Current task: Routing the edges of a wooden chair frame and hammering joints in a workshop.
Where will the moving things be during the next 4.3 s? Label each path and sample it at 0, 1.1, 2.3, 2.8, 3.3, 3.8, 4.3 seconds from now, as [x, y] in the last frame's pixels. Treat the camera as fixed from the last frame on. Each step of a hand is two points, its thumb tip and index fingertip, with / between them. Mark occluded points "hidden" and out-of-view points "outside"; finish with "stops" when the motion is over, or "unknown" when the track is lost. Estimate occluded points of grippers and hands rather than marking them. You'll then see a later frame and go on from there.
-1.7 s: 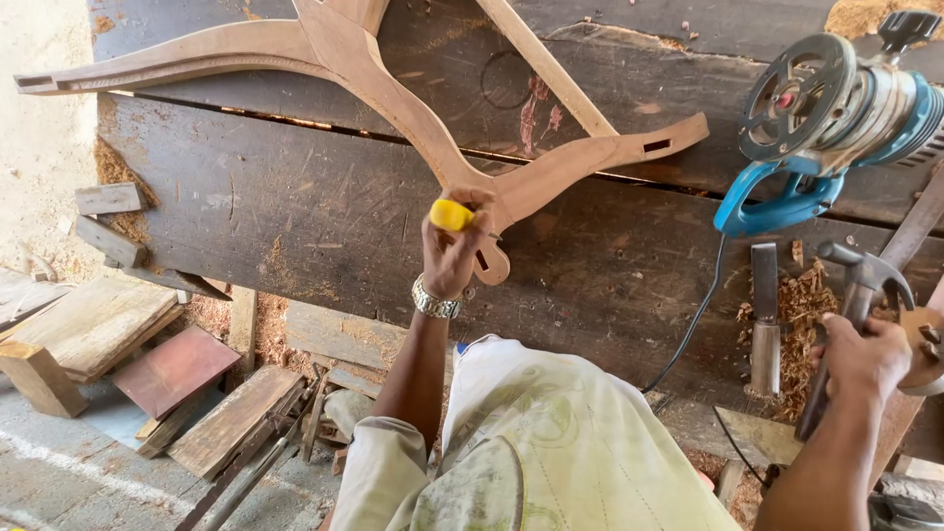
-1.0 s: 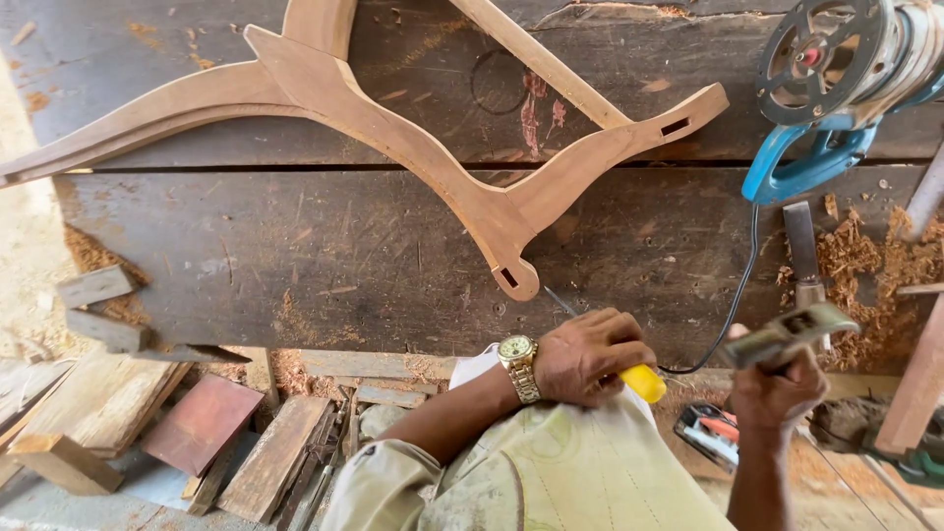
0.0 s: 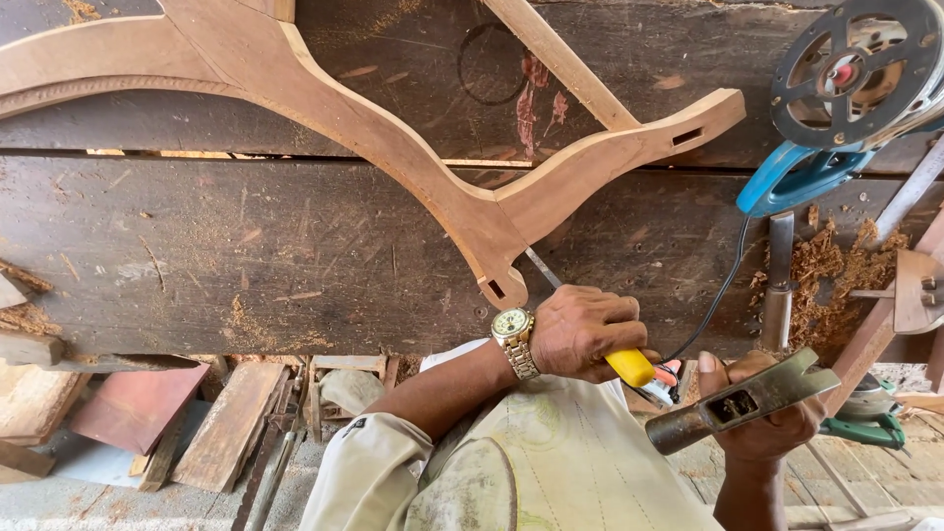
yellow-handled chisel: [602, 333] [596, 325] [598, 315] [594, 311] [595, 305] [599, 308] [527, 301]
claw hammer: [746, 407] [745, 407] [708, 380] [687, 354] [688, 350] [681, 344] [717, 330]
left hand: [652, 364]/[626, 347] [646, 355]/[621, 335] [646, 337]/[623, 318] [642, 338]/[619, 317] [642, 334]/[619, 314] [639, 329]/[616, 311] [568, 293]/[564, 293]
right hand: [709, 355]/[740, 383] [706, 351]/[740, 368] [680, 357]/[696, 353] [676, 355]/[699, 342] [677, 350]/[695, 333] [673, 345]/[694, 342] [699, 351]/[725, 350]

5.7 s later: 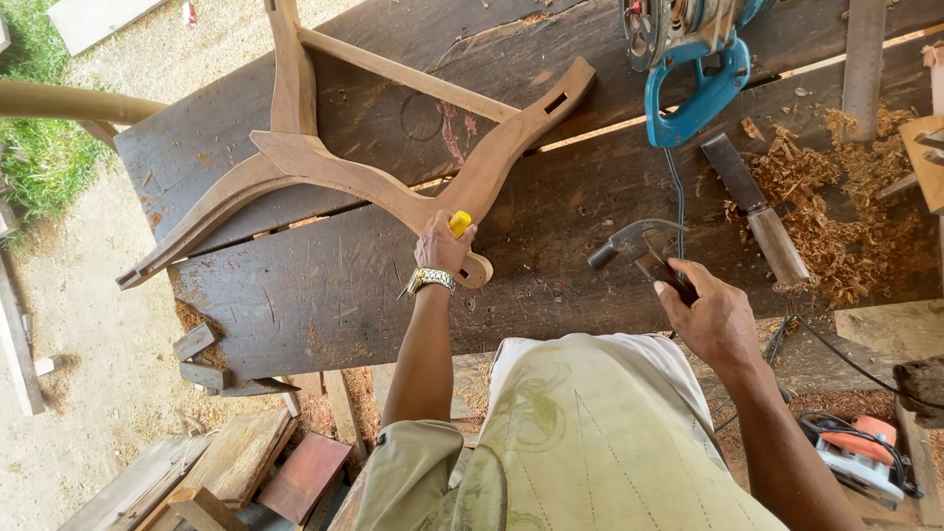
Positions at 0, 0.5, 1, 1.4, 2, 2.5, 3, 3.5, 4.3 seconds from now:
yellow-handled chisel: [448, 237] [437, 232] [440, 235] [407, 212] [506, 287] [493, 285] [461, 257] [454, 238] [457, 235]
claw hammer: [652, 263] [644, 253] [643, 247] [633, 235] [641, 251] [627, 235] [597, 225] [593, 218] [592, 215]
left hand: [475, 228]/[453, 223] [460, 227]/[452, 225] [461, 232]/[455, 231] [432, 189]/[428, 200] [537, 304]/[532, 290] [525, 295]/[507, 289] [493, 266]/[477, 260] [482, 237]/[468, 231] [482, 240]/[469, 227]
right hand: [660, 289]/[672, 262] [650, 277]/[663, 251] [649, 269]/[661, 244] [642, 257]/[654, 234] [620, 275]/[653, 277] [609, 257]/[641, 265] [573, 244]/[599, 253] [573, 238]/[594, 248] [571, 235]/[593, 249]

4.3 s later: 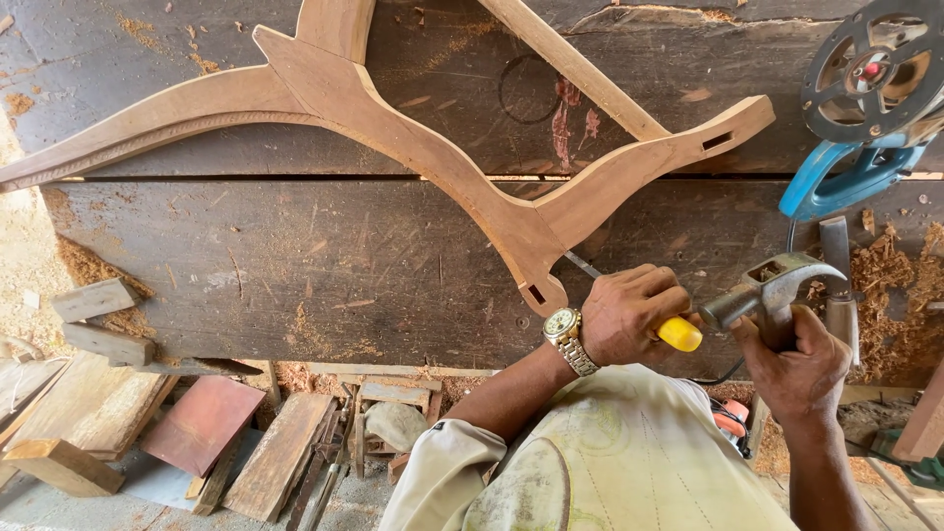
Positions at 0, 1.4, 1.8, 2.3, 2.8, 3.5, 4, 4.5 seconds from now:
yellow-handled chisel: [649, 313] [668, 284] [630, 285] [443, 261] [539, 329] [541, 259] [540, 253] [721, 257]
claw hammer: [777, 307] [734, 313] [718, 333] [804, 313] [847, 343] [850, 339] [824, 292] hidden
left hand: [693, 334]/[680, 314] [681, 304]/[654, 291] [653, 289]/[628, 290] [466, 249]/[465, 262] [570, 312]/[560, 320] [585, 260]/[565, 246] [583, 267]/[570, 255] [793, 373]/[795, 346]
right hand: [740, 319]/[767, 344] [721, 327]/[753, 324] [708, 341]/[731, 343] [758, 330]/[783, 315] [802, 345]/[820, 326] [803, 340]/[816, 318] [804, 297]/[822, 282] unknown

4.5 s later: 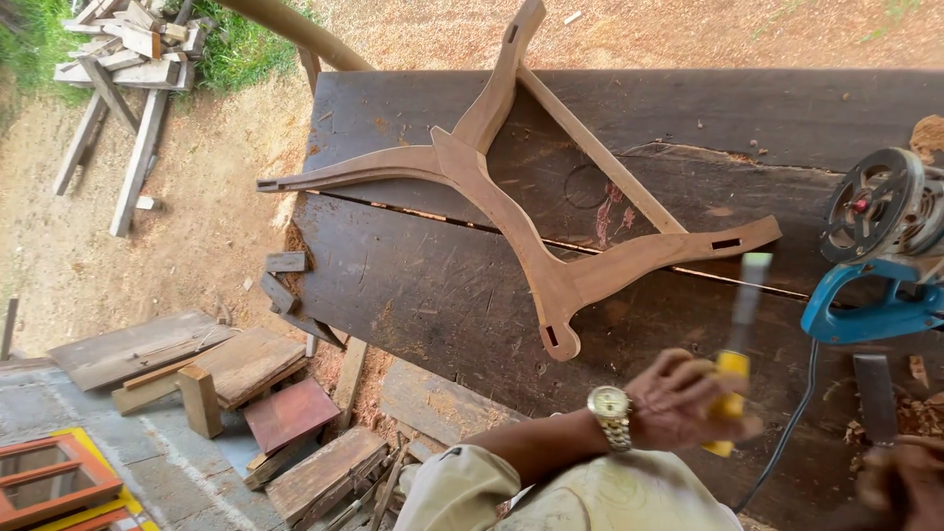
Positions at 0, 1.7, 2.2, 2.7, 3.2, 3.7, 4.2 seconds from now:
yellow-handled chisel: [733, 361] hidden hidden hidden outside hidden hidden
blue electric router: [903, 229] [903, 229] [903, 229] [903, 229] outside [938, 181] [869, 228]
left hand: [733, 440]/[740, 415] [590, 302]/[568, 251] [577, 302]/[561, 257] [570, 312]/[556, 273] [568, 287]/[559, 250] [563, 261]/[564, 237] [553, 261]/[555, 247]

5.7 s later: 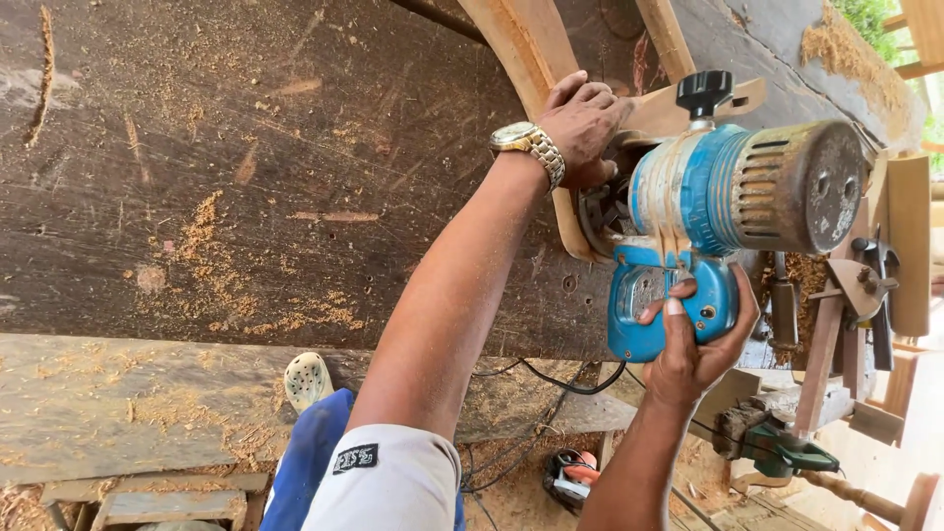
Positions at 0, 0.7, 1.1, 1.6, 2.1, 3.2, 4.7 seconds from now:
blue electric router: [715, 192] [705, 197] [696, 200] [691, 190] [689, 174] [716, 153] [796, 186]
left hand: [608, 172]/[630, 101] [602, 178]/[624, 111] [597, 176]/[623, 113] [595, 162]/[623, 103] [598, 147]/[620, 102] [616, 131]/[611, 88] [510, 162]/[520, 141]
right hand: [672, 303]/[734, 269] [693, 300]/[725, 271] [674, 296]/[723, 274] [666, 290]/[720, 262] [666, 272]/[681, 254] [680, 254]/[694, 242] [681, 285]/[749, 235]

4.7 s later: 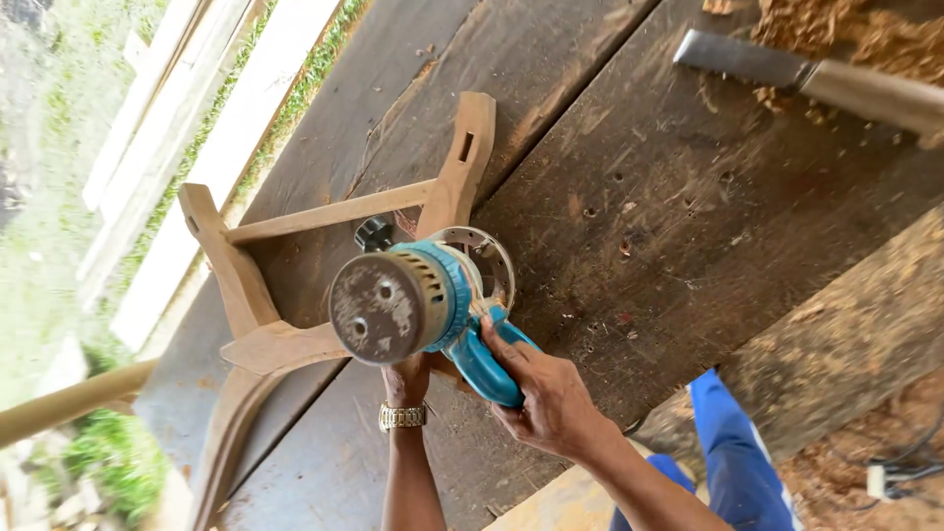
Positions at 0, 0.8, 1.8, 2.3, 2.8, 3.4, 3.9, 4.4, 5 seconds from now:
blue electric router: [425, 295] [420, 246] [432, 228] [434, 228] [452, 220] [465, 205] [471, 194] stops
left hand: [430, 343]/[421, 327] [420, 319]/[411, 309] [391, 310]/[394, 316] [374, 312]/[373, 311] [377, 317]/[379, 307] [392, 321]/[395, 305] [395, 320]/[399, 298] stops
right hand: [502, 392]/[485, 315] [509, 362]/[483, 265] [459, 328]/[464, 284] [453, 333]/[456, 321] [460, 318]/[463, 304] [463, 300]/[465, 295] [469, 290]/[472, 275] [465, 282]/[470, 263] [465, 285]/[470, 273]

